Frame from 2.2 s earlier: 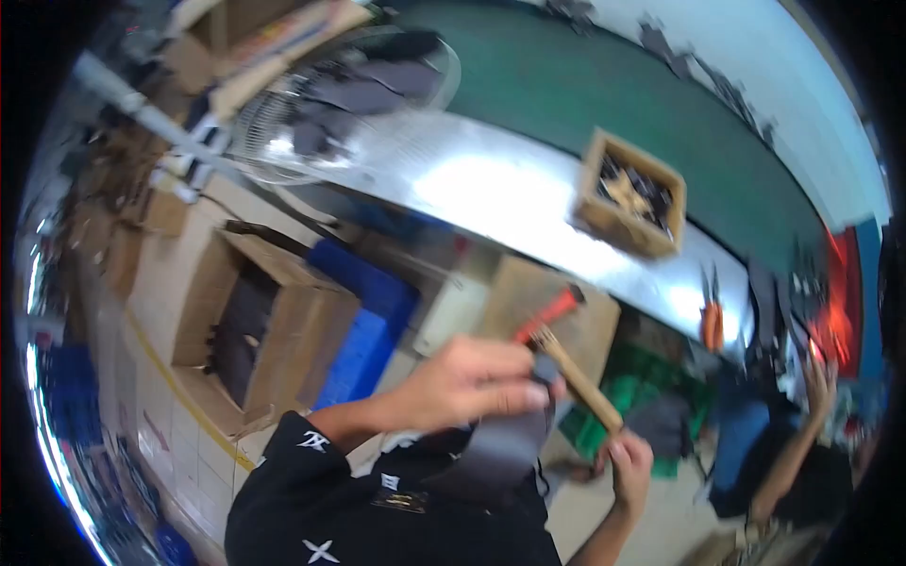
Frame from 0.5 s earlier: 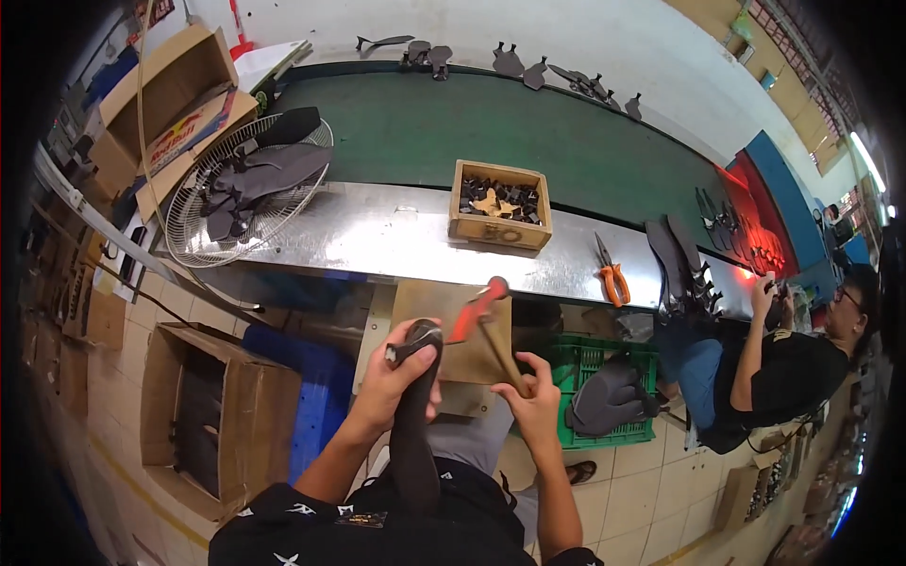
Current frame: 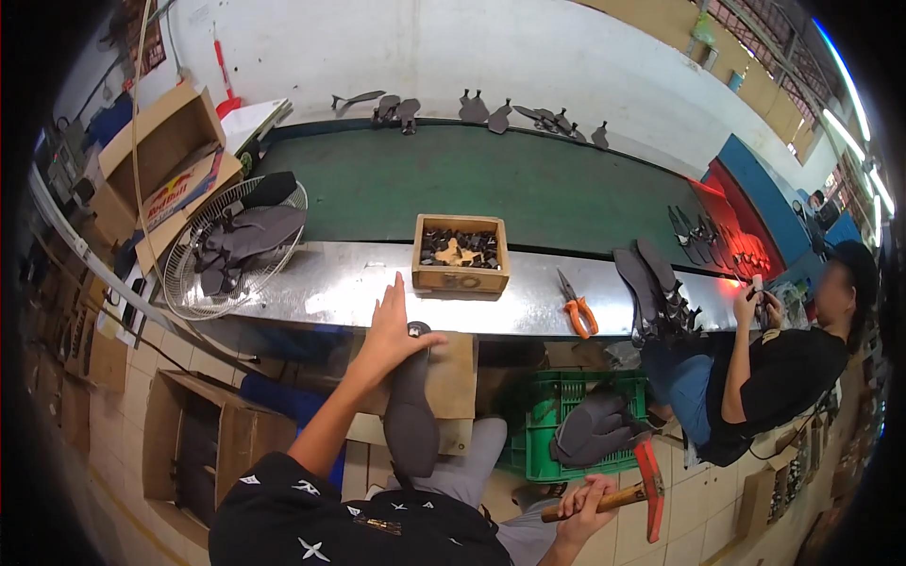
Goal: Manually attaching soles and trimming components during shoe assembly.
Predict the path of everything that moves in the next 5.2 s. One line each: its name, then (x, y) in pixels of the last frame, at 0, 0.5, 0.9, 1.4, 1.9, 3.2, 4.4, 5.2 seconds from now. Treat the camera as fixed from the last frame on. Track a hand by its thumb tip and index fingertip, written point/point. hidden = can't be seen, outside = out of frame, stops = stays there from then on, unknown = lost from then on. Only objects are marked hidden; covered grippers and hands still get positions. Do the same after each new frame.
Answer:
red-headed hammer with wooden handle: (626, 497) (616, 500) (608, 436) (562, 453) (483, 329) (471, 374) (442, 367) (422, 402)
dark grey heeled shoe sole: (409, 403) (410, 399) (410, 399) (410, 399) (418, 404) (414, 418) (338, 465) (356, 543)
small black heel tip: hidden hidden (501, 365) (481, 450) (436, 338) (427, 349) (417, 437) (443, 547)
left hand: (440, 331)/(396, 273) (448, 246)/(454, 241) (478, 374)/(490, 367) (463, 452)/(471, 436) (429, 343)/(426, 320) (425, 360)/(426, 342) (411, 452)/(407, 445) (408, 560)/(416, 560)
right hand: (601, 481)/(590, 482) (596, 480)/(586, 483) (553, 434)/(558, 408) (476, 463)/(486, 445) (447, 345)/(451, 337) (462, 400)/(470, 375) (453, 393)/(453, 362) (428, 563)/(442, 523)

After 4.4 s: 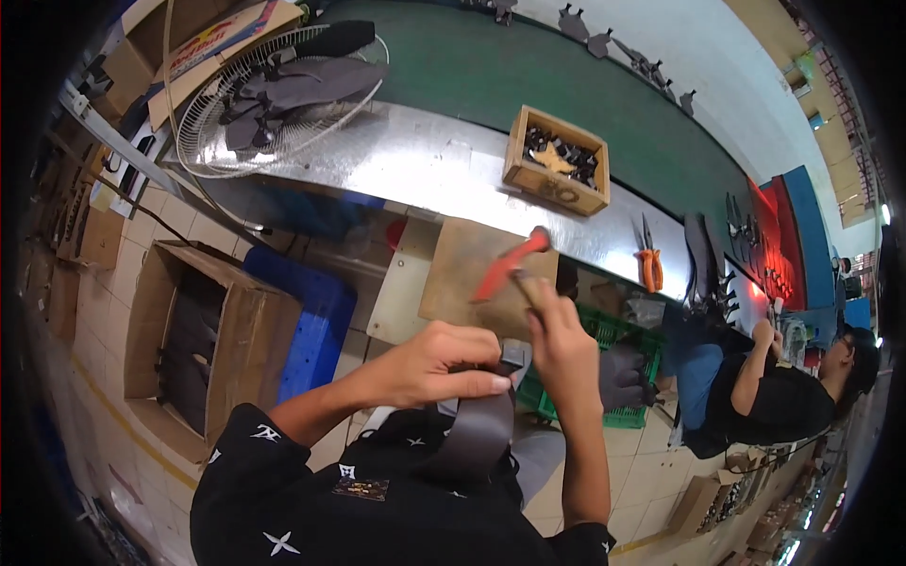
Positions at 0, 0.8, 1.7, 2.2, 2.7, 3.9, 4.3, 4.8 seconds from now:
red-headed hammer with wooden handle: (527, 286) (494, 321) (494, 321) (494, 321) (494, 321) (632, 394) (613, 390) (653, 412)
dark grey heeled shoe sole: (480, 429) (446, 513) (658, 398) (748, 382) (748, 382) hidden hidden hidden
dark grey heeled shoe sole: hidden hidden hidden hidden (737, 217) (460, 308) stops
small black heel tip: (507, 369) (541, 511) hidden hidden hidden hidden hidden hidden
left hand: (500, 389)/(487, 376) (498, 526)/(490, 520) (659, 492)/(700, 494) (731, 415)/(762, 400) (661, 276)/(687, 231) (564, 165)/(562, 152) (559, 163)/(560, 158) (571, 155)/(573, 145)
right hand: (533, 319)/(544, 284) (529, 532)/(537, 481) (613, 396)/(617, 382) (728, 283)/(739, 296) (733, 227)/(731, 219) (598, 406)/(596, 409) (581, 392)/(574, 391) (616, 397)/(608, 388)

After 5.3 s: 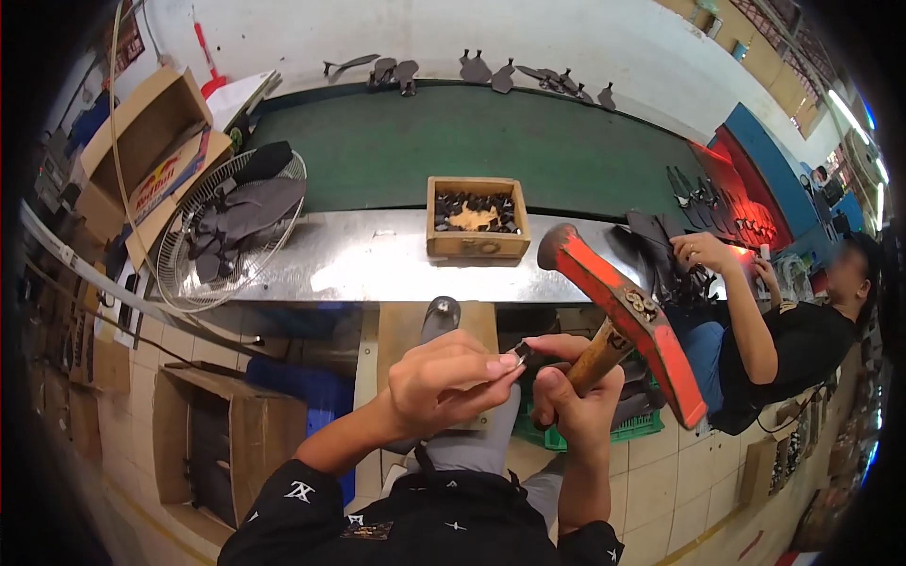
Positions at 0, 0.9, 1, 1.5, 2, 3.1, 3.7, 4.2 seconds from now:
red-headed hammer with wooden handle: (602, 351) (476, 307) (477, 311) (449, 327) (511, 320) (482, 357) (538, 343) (458, 356)
dark grey heeled shoe sole: (439, 328) (447, 402) (446, 403) (445, 406) (444, 404) (447, 405) (451, 422) (470, 497)
small black heel tip: (521, 351) (457, 316) (457, 318) (454, 320) (451, 323) hidden (457, 362) (495, 440)
left hand: (513, 376)/(507, 360) (455, 335)/(450, 302) (453, 337)/(449, 301) (452, 340)/(449, 319) (452, 335)/(451, 316) (460, 352)/(416, 277) (453, 370)/(456, 352) (493, 460)/(501, 467)
right hand: (536, 376)/(532, 345) (467, 325)/(469, 312) (464, 326)/(465, 313) (467, 336)/(464, 322) (505, 355)/(499, 341) (475, 383)/(483, 366) (526, 367)/(523, 347) (488, 383)/(487, 361)

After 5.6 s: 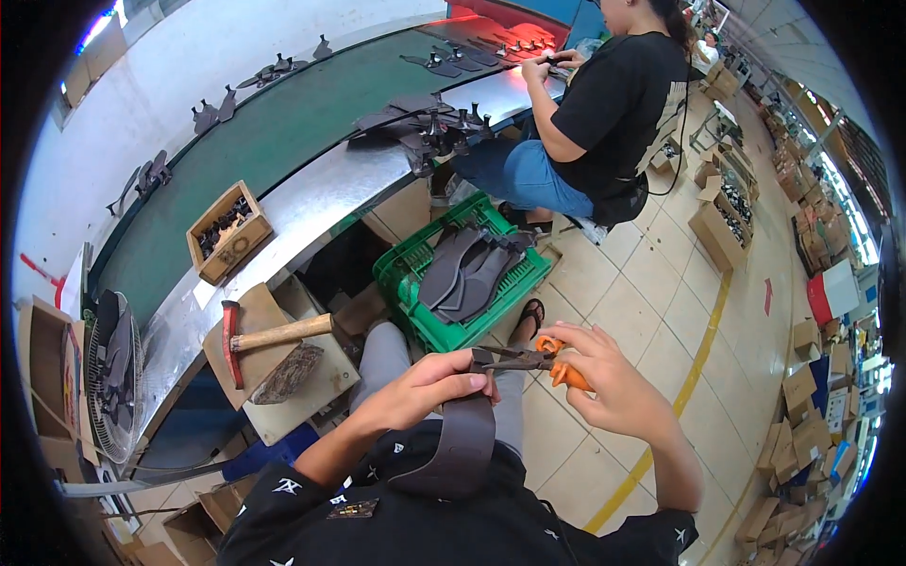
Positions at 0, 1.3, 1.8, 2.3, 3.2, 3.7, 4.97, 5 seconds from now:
red-headed hammer with wooden handle: (263, 338) (263, 338) (263, 338) (263, 338) (263, 338) (263, 338) (491, 350) (494, 346)
orange-handled pliers: (544, 361) (523, 369) (514, 368) (515, 371) (340, 193) (303, 194) stops
dark grey heeled shoe sole: (462, 439) (449, 442) (430, 440) (434, 444) (343, 451) (267, 407) (377, 122) (371, 118)
small black heel tip: (481, 358) (460, 360) (446, 362) (446, 364) (338, 366) (243, 348) hidden hidden
left hand: (480, 381)/(484, 391) (463, 379)/(470, 396) (447, 382)/(454, 401) (448, 385)/(449, 400) (338, 388)/(357, 405) (244, 360)/(268, 353) (433, 100)/(424, 102) (433, 97)/(428, 103)
right hand: (574, 390)/(558, 375) (552, 401)/(550, 377) (548, 401)/(540, 376) (546, 404)/(543, 378) (343, 206)/(355, 196) (267, 319)/(258, 294) (468, 357)/(473, 361) (476, 353)/(480, 356)

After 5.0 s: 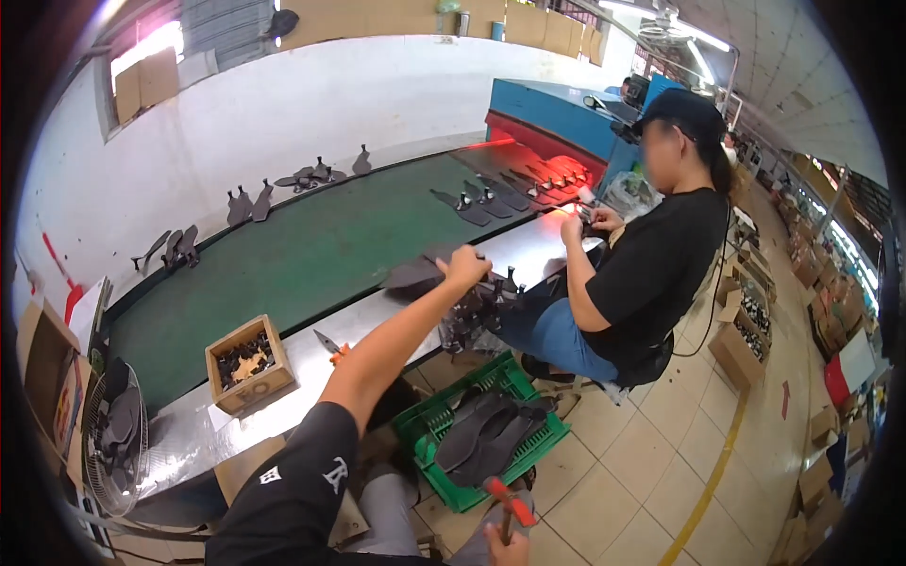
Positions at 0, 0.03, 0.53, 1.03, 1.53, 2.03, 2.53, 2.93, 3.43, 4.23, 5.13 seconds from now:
red-headed hammer with wooden handle: (507, 518) (510, 514) (519, 493) (534, 500) (497, 493) (490, 497) (366, 456) (353, 481) (314, 450) (283, 415) (273, 441)
dark grey heeled shoe sole: hidden hidden (451, 269) (340, 358) (269, 514) (269, 514) (269, 514) (269, 514) (269, 514) (294, 510) (286, 519)
small black heel tip: hidden hidden hidden hidden hidden hidden (300, 470) (299, 500) hidden hidden (268, 454)
left hand: (480, 260)/(470, 259) (481, 258)/(475, 262) (447, 285)/(454, 258) (401, 301)/(356, 255) (273, 421)/(241, 401) (271, 346)/(267, 340) (282, 475)/(277, 470) (295, 510)/(282, 491) (271, 479)/(244, 450) (285, 452)/(279, 433) (280, 459)/(268, 444)
right hand: (484, 524)/(487, 525) (492, 522)/(495, 521) (495, 500)/(495, 512) (510, 506)/(507, 518) (470, 494)/(471, 505) (470, 504)/(471, 516) (316, 482)/(315, 464) (306, 507)/(308, 494) (282, 489)/(284, 480) (272, 445)/(272, 435) (282, 455)/(267, 444)

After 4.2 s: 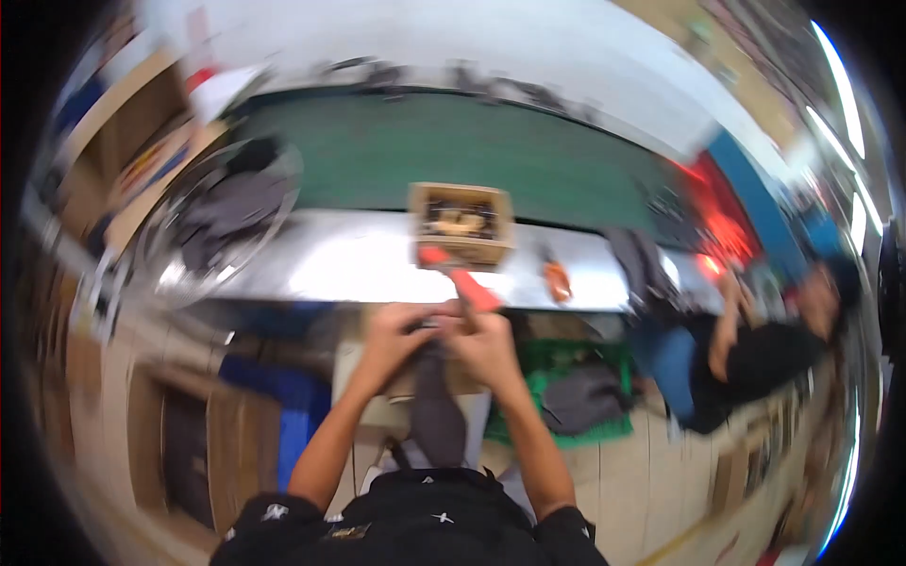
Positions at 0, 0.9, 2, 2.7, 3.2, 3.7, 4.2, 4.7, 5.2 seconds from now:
red-headed hammer with wooden handle: (464, 297) (434, 318) (449, 344) (504, 365) (422, 348) (415, 372) stops
orange-handled pliers: (555, 275) (555, 275) (555, 275) (555, 275) (555, 275) (555, 275) (544, 301) (571, 462) (583, 473)
dark grey heeled shoe sole: (435, 399) (415, 405) (419, 403) (422, 399) (424, 483) (428, 514) (433, 488) (493, 509) (507, 515)
small black heel tip: hidden (416, 328) hidden (423, 327) (431, 412) (458, 450) (449, 424) (523, 450) (536, 456)
left hand: (435, 333)/(436, 311) (421, 338)/(418, 317) (421, 338)/(421, 317) (427, 353)/(424, 312) (433, 443)/(417, 439) (450, 479)/(447, 486) (451, 441)/(459, 449) (519, 472)/(510, 478) (536, 478)/(515, 483)
right hand: (441, 323)/(441, 312) (439, 336)/(432, 318) (448, 379)/(453, 351) (465, 389)/(479, 363) (444, 374)/(437, 345) (493, 313)/(496, 303) (553, 308)/(534, 309) (583, 488)/(578, 473) (599, 499)/(592, 486)

